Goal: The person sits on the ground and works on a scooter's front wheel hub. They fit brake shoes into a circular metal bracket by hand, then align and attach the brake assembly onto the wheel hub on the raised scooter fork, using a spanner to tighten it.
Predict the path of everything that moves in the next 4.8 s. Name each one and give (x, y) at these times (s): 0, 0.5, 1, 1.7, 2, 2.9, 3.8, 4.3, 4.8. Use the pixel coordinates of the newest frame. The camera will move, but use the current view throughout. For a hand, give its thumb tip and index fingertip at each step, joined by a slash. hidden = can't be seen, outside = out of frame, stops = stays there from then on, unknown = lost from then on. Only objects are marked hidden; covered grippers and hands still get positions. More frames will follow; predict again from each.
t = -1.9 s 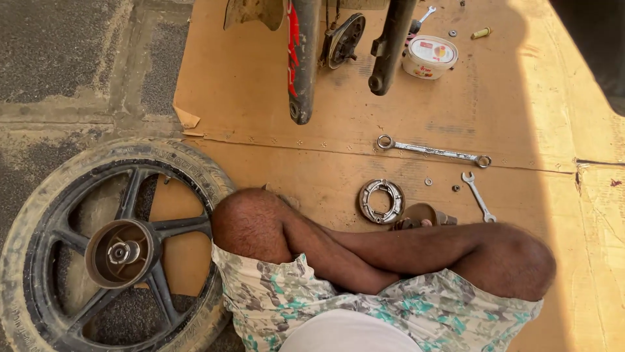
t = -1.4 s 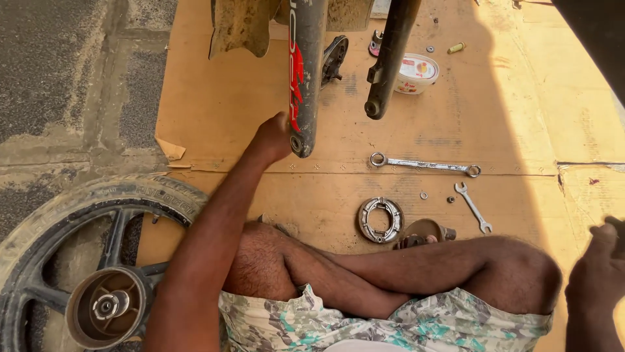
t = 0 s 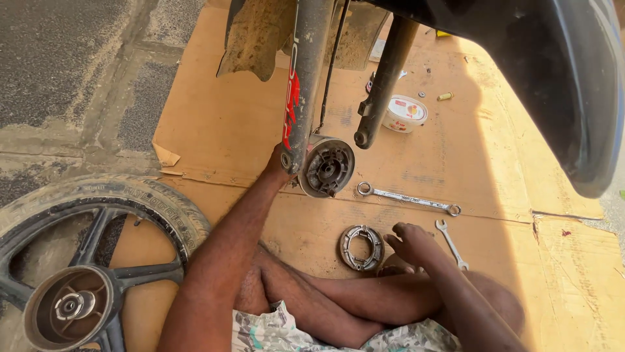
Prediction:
round metal brake backing plate: (327, 167) (340, 181) (337, 178) (340, 173) (341, 173) (332, 164) (341, 161) (337, 162) (337, 156)
ring-shaped brake shoe pair with springs: (361, 248) (361, 247) (373, 221) (430, 198) (418, 207) (391, 187) (382, 197) stops
right hand: (389, 235)/(398, 231) (372, 240)/(381, 232) (380, 219)/(394, 215) (446, 189)/(450, 203) (436, 190)/(436, 202) (382, 196)/(376, 175) (337, 188)/(347, 190) (336, 192)/(345, 189) (363, 162)/(365, 157)

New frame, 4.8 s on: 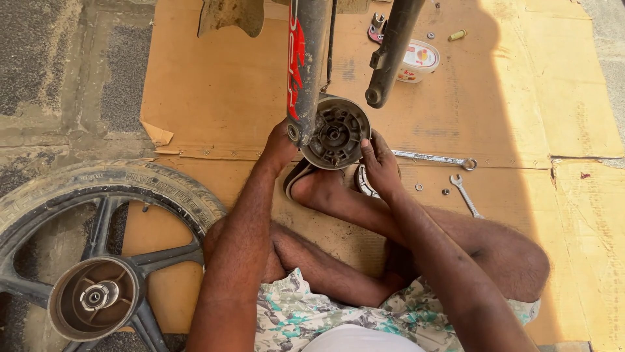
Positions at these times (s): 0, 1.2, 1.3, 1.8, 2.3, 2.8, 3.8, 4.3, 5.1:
round metal brake backing plate: (335, 134) (346, 141) (345, 139) (349, 140) (350, 135) (351, 132) (355, 131) (351, 138) (351, 118)
left hand: (306, 125)/(308, 117) (296, 125)/(302, 137) (296, 125)/(301, 140) (299, 127)/(306, 129) (280, 124)/(292, 127) (288, 123)/(299, 128) (294, 134)/(297, 141) (285, 129)/(290, 133) (282, 144)/(274, 142)
right hand: (365, 141)/(367, 134) (362, 151)/(358, 148) (361, 149)/(355, 145) (371, 127)/(353, 149) (371, 120)/(350, 135) (373, 121)/(350, 132) (370, 134)/(351, 139) (394, 134)/(383, 139) (377, 166)/(391, 160)

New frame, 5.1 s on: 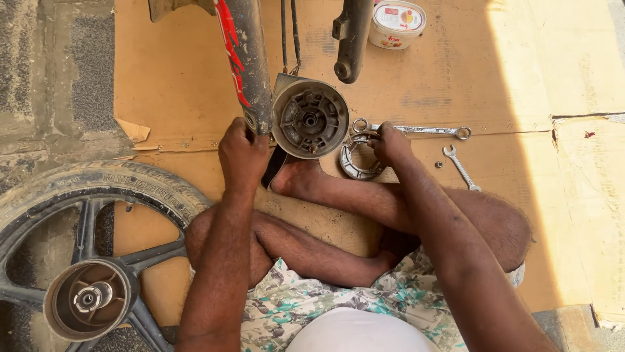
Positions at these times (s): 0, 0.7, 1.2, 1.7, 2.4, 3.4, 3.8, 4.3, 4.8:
round metal brake backing plate: (310, 119) (310, 119) (310, 119) (310, 119) (310, 119) (295, 99) (299, 97) (303, 93) (314, 93)
ring-shaped brake shoe pair with springs: (362, 156) (313, 156) (304, 133) (298, 139) (285, 140) (282, 126) (288, 122) (308, 111) (337, 110)
left hand: (261, 129)/(253, 127) (304, 131)/(333, 155) (307, 138)/(313, 135) (292, 121)/(312, 123) (295, 113)/(311, 126) (310, 110)/(316, 108) (319, 114)/(314, 107) (326, 118)/(314, 102) (328, 120)/(313, 102)
right hand: (368, 142)/(383, 135) (380, 165)/(366, 146) (373, 133)/(373, 108) (367, 129)/(350, 119) (365, 112)/(330, 119) (335, 110)/(322, 101) (332, 115)/(328, 102) (341, 118)/(334, 104) (344, 124)/(341, 107)

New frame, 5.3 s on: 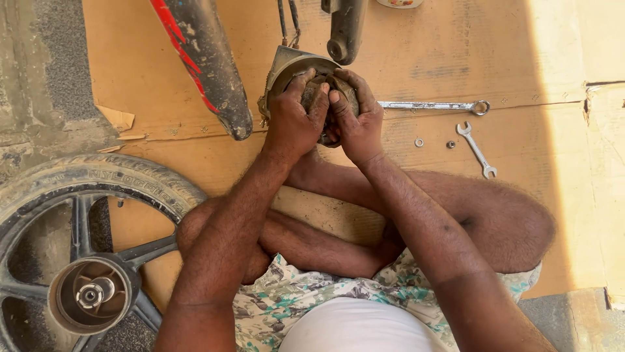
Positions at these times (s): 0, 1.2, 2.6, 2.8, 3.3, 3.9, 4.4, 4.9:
round metal brake backing plate: (301, 72) (315, 68) (326, 63) (323, 63) (317, 66) (313, 69) (311, 68) (319, 67)
ring-shaped brake shoe pair with springs: (325, 107) (324, 103) (317, 99) (318, 97) (315, 101) (317, 103) (315, 101) (311, 100)
left hand: (327, 88)/(311, 69) (324, 84)/(317, 71) (321, 90)/(312, 72) (318, 87)/(304, 69) (317, 90)/(307, 72) (319, 92)/(304, 72) (320, 90)/(305, 74) (315, 92)/(305, 72)
right hand: (333, 93)/(340, 72) (334, 92)/(340, 74) (325, 84)/(337, 76) (327, 84)/(340, 75) (328, 80)/(332, 71) (330, 81)/(336, 72) (328, 78)/(331, 72) (327, 87)/(340, 70)

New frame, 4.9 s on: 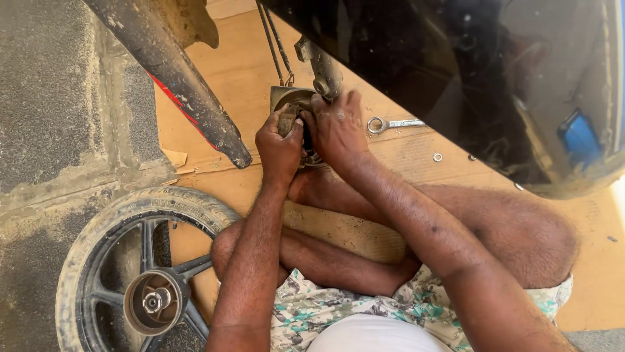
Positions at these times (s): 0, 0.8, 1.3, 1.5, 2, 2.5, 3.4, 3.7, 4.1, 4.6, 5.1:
round metal brake backing plate: (293, 99) (290, 98) (289, 97) (284, 96) (285, 93) (286, 93) (281, 93) (285, 93) (285, 92) (283, 99) (281, 107)
ring-shaped brake shoe pair with springs: (297, 127) (294, 128) (289, 122) (283, 121) (282, 115) (284, 121) (277, 115) (279, 115) (281, 123) (283, 130) (283, 131)
left hand: (299, 120)/(289, 104) (294, 119)/(280, 105) (291, 118)/(275, 107) (287, 117)/(270, 106) (280, 115)/(267, 106) (279, 114)/(273, 104) (277, 112)/(260, 103) (278, 110)/(268, 105) (276, 111)/(277, 117) (275, 116)/(271, 121) (271, 117)/(267, 113)
right hand: (306, 114)/(319, 96) (299, 112)/(316, 88) (293, 111)/(313, 80) (289, 111)/(309, 80) (283, 112)/(306, 81) (288, 108)/(309, 80) (279, 110)/(302, 81) stops

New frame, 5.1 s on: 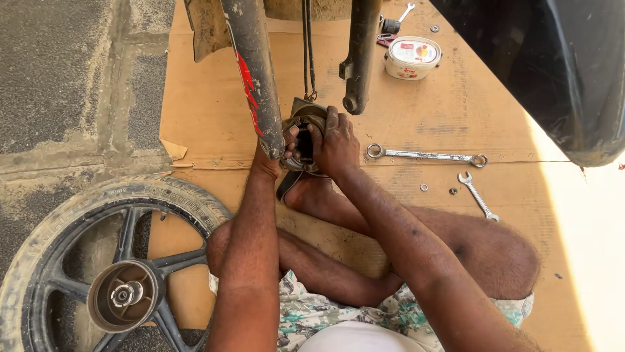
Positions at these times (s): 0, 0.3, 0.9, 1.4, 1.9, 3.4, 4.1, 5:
round metal brake backing plate: (309, 122) (307, 122) (306, 134) (307, 137) (310, 137) (323, 131) stops
ring-shaped brake shoe pair with springs: (305, 144) (304, 143) (305, 143) (306, 144) (308, 145) (324, 138) (323, 144) (325, 144)
left hand: (298, 129)/(292, 125) (293, 126)/(290, 128) (296, 129)/(292, 125) (299, 128)/(293, 110) (300, 127)/(289, 110) (292, 122)/(291, 105) stops
right hand: (311, 126)/(334, 105) (311, 127)/(333, 105) (314, 126)/(333, 106) (316, 126)/(335, 105) (320, 127)/(338, 108) (349, 140)/(354, 115) (349, 152)/(355, 115) (351, 151)/(356, 118)

